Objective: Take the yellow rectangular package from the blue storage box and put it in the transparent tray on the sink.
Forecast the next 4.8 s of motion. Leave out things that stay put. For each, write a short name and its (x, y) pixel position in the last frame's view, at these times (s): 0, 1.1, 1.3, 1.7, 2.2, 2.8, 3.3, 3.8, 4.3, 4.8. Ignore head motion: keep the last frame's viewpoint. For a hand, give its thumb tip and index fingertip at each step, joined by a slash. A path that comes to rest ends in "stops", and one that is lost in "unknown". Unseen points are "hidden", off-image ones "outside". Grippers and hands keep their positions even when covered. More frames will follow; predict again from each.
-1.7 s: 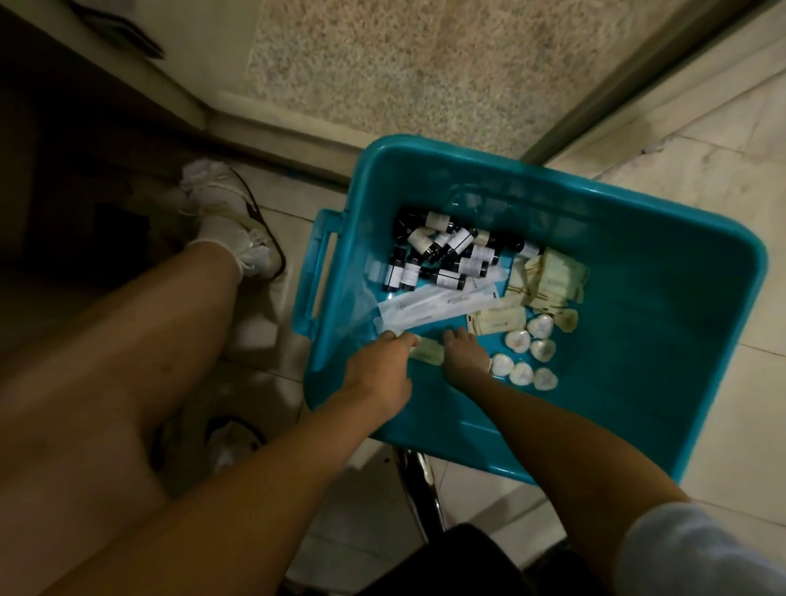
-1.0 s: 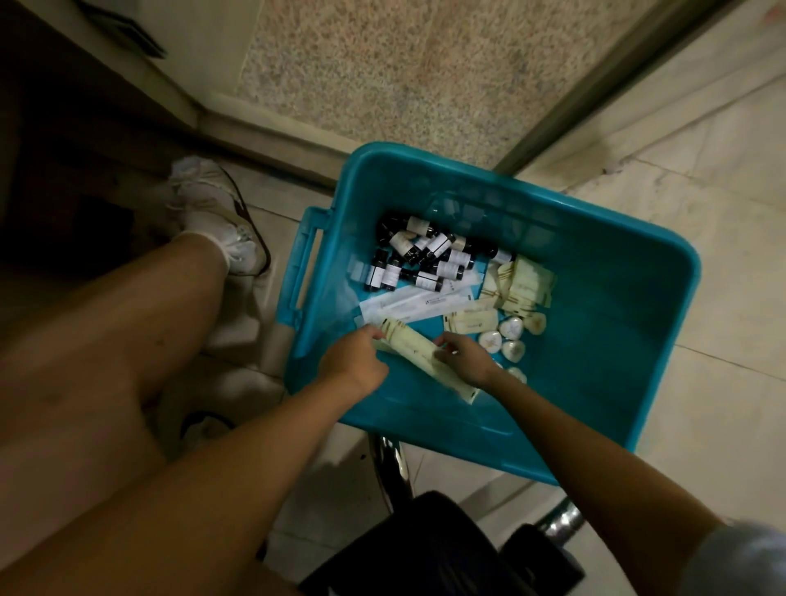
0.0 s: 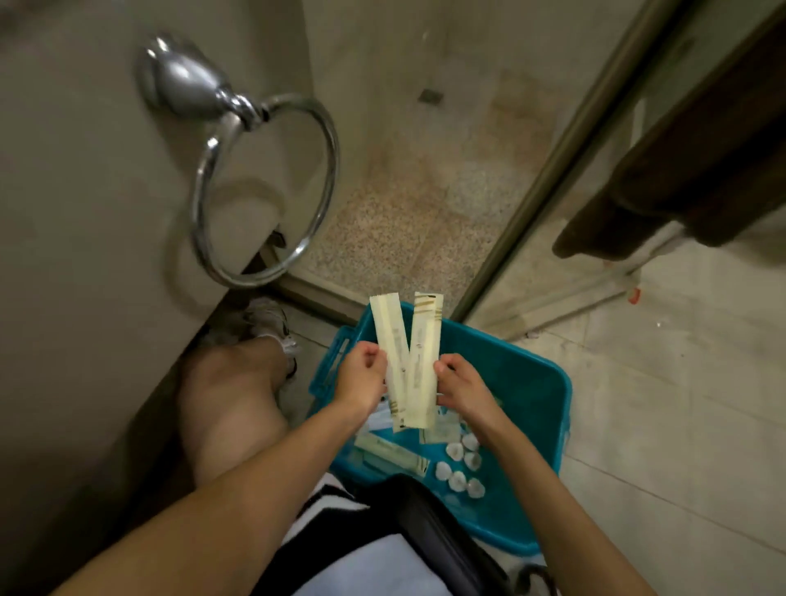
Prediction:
long yellow packet: (425, 359) outside outside outside outside hidden hidden hidden hidden hidden
long yellow packet: (391, 354) hidden hidden hidden hidden outside outside outside hidden hidden

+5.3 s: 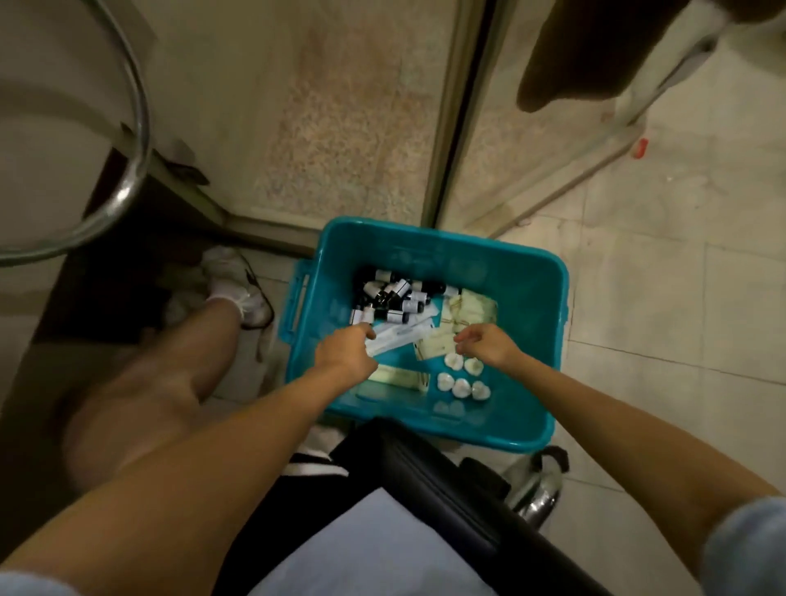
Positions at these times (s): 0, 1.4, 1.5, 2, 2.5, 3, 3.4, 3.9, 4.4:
small yellow sachet: hidden (474, 306) (473, 305) (440, 294) (408, 318) (391, 330) (384, 314) (376, 282) hidden
small yellow sachet: hidden hidden hidden hidden (467, 304) (468, 311) (442, 288) (423, 276) hidden
left hand: (373, 362)/(373, 334) (390, 359)/(388, 337) (389, 357)/(388, 335) (427, 321)/(407, 287) (404, 323)/(402, 322) (390, 333)/(387, 332) (379, 315)/(383, 319) (392, 293)/(396, 286) unknown
right hand: (456, 350)/(455, 347) (456, 331)/(465, 309) (462, 324)/(470, 312) (465, 295)/(460, 288) (469, 317)/(465, 308) (481, 314)/(483, 313) (446, 301)/(448, 292) (417, 282)/(417, 276) unknown

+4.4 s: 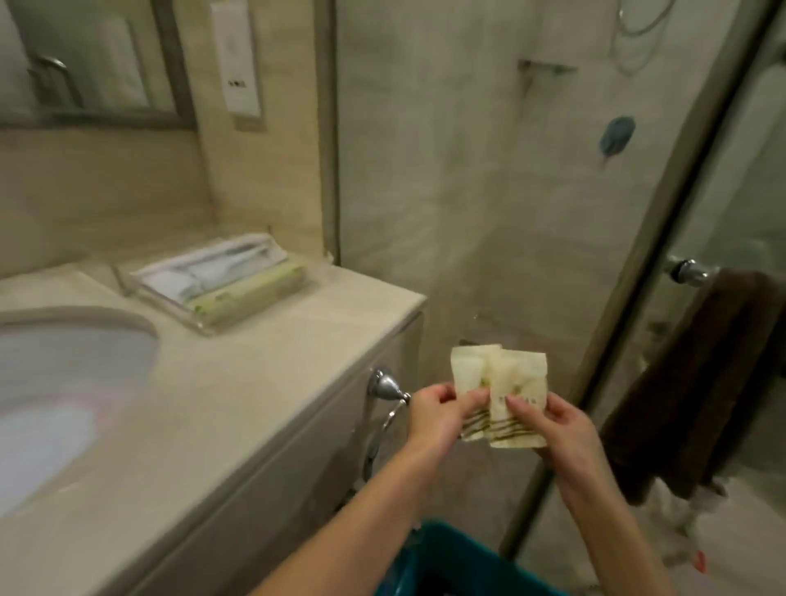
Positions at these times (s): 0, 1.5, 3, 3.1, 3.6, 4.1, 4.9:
small yellow sachet: (473, 388) (195, 289) hidden hidden hidden hidden hidden
small yellow sachet: (517, 397) (219, 281) (213, 271) (212, 283) (223, 287) (226, 286) hidden
left hand: (488, 397)/(484, 397) (178, 279)/(188, 284) (148, 272)/(177, 257) (162, 274)/(192, 262) (178, 288)/(204, 296) (191, 288)/(229, 285) (504, 526)/(502, 520)
right hand: (503, 404)/(507, 389) (208, 268)/(192, 277) (213, 258)/(224, 262) (199, 275)/(224, 271) (234, 282)/(241, 275) (234, 277)/(239, 276) (575, 523)/(573, 520)

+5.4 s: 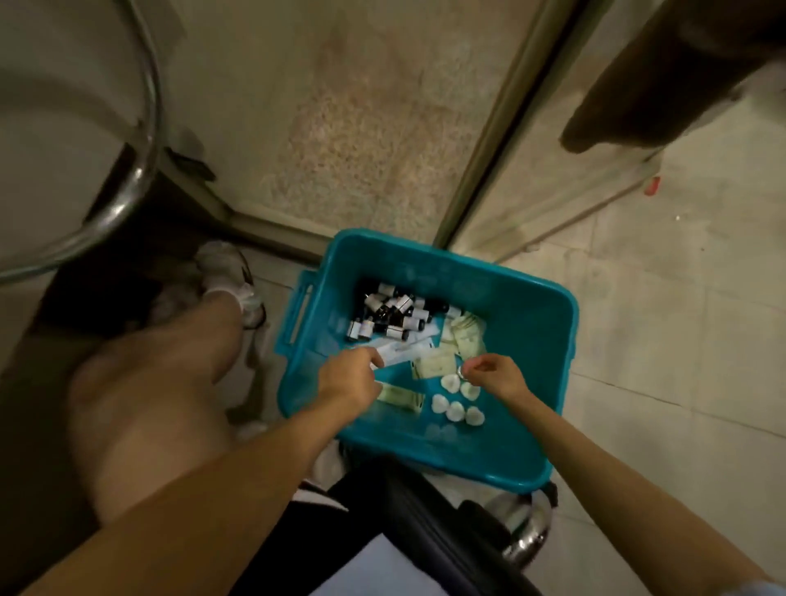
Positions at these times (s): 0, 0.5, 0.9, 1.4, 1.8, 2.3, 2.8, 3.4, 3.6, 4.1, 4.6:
flat yellow sachet with hang slot: (434, 365) (434, 365) (426, 371) (415, 352) (390, 358) (395, 360) (395, 351) (402, 312) (389, 291) hidden hidden
flat yellow sachet with hang slot: hidden hidden hidden (458, 324) (458, 324) (466, 330) (458, 328) (433, 324) (429, 299) hidden hidden
left hand: (379, 383)/(383, 363) (379, 368)/(383, 341) (391, 365)/(389, 336) (411, 354)/(385, 352) (390, 351)/(385, 352) (393, 351)/(388, 352) (394, 342)/(390, 341) (404, 305)/(408, 300) (416, 300)/(405, 265) unknown
right hand: (463, 376)/(464, 380) (430, 367)/(439, 341) (437, 364)/(435, 342) (421, 354)/(421, 356) (430, 343)/(426, 342) (457, 363)/(454, 331) (468, 323)/(474, 322) (448, 324)/(458, 288) (443, 298)/(443, 269) unknown

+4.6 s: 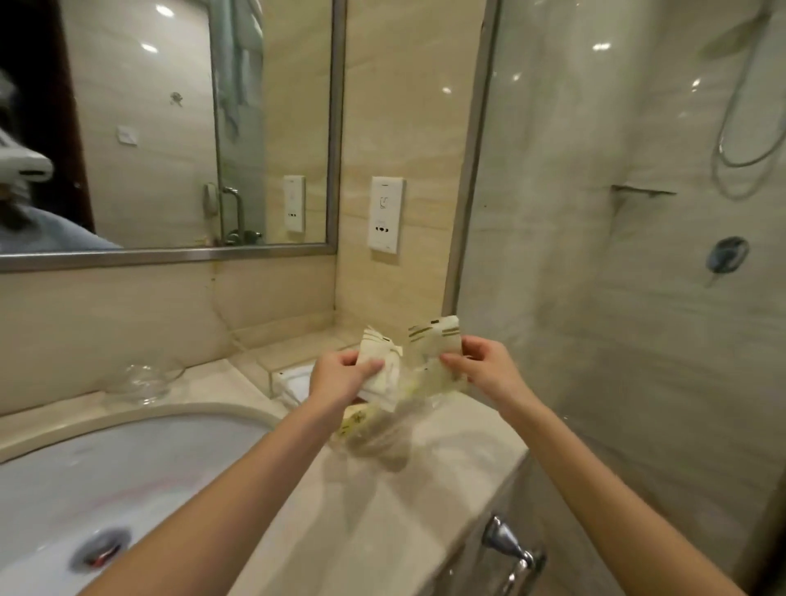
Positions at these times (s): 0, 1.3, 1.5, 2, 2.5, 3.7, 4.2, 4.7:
flat yellow sachet with hang slot: (379, 367) (337, 393) (338, 394) (370, 369) (396, 367) (385, 392) hidden hidden
flat yellow sachet with hang slot: (434, 356) (376, 389) (375, 391) hidden hidden hidden hidden hidden
left hand: (382, 363)/(382, 360) (333, 384)/(331, 362) (334, 384)/(332, 363) (369, 361)/(367, 339) (365, 380)/(378, 362) (363, 394)/(380, 399) (416, 406)/(436, 387) outside
right hand: (443, 360)/(437, 352) (396, 385)/(379, 395) (398, 386)/(378, 398) (365, 360)/(363, 355) (396, 359)/(400, 364) (384, 387)/(387, 385) (466, 400)/(461, 391) outside

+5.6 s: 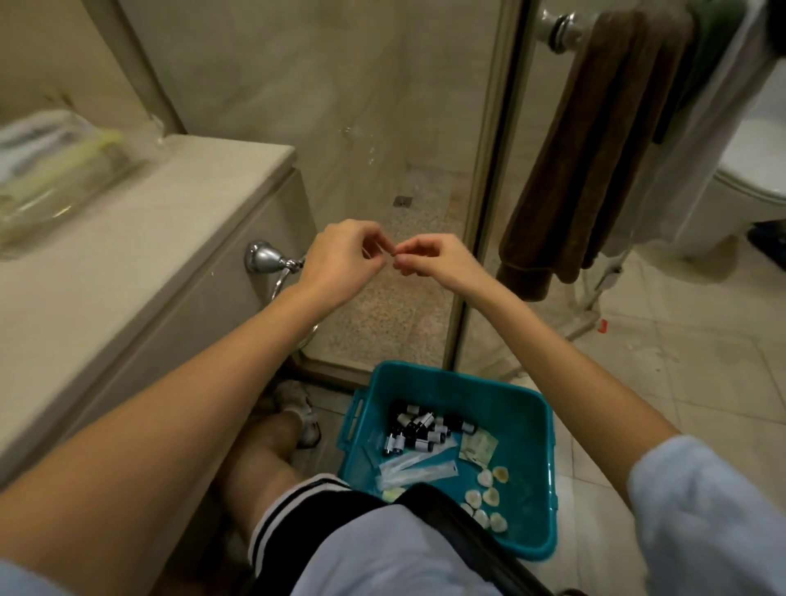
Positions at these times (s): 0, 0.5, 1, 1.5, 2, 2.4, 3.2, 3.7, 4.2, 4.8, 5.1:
slim yellow packet: (393, 494) (393, 494) (393, 494) (393, 494) (407, 494) (404, 481) (393, 405) (411, 347) (372, 172) outside (4, 172)
slim yellow packet: hidden hidden hidden hidden hidden hidden (388, 401) (396, 349) (336, 185) outside outside
left hand: (385, 255)/(393, 251) (419, 391)/(428, 388) (395, 455)/(404, 450) (381, 474)/(390, 468) (384, 479)/(388, 467) (395, 485)/(387, 483) (397, 410)/(401, 411) (398, 356)/(404, 355) (336, 192)/(354, 200) outside outside
right hand: (398, 260)/(393, 254) (452, 387)/(449, 383) (444, 475)/(445, 475) (427, 509)/(432, 491) (427, 500)/(428, 492) (418, 489)/(413, 487) (399, 415)/(394, 416) (408, 362)/(406, 359) (377, 200)/(364, 188) outside (22, 138)/outside

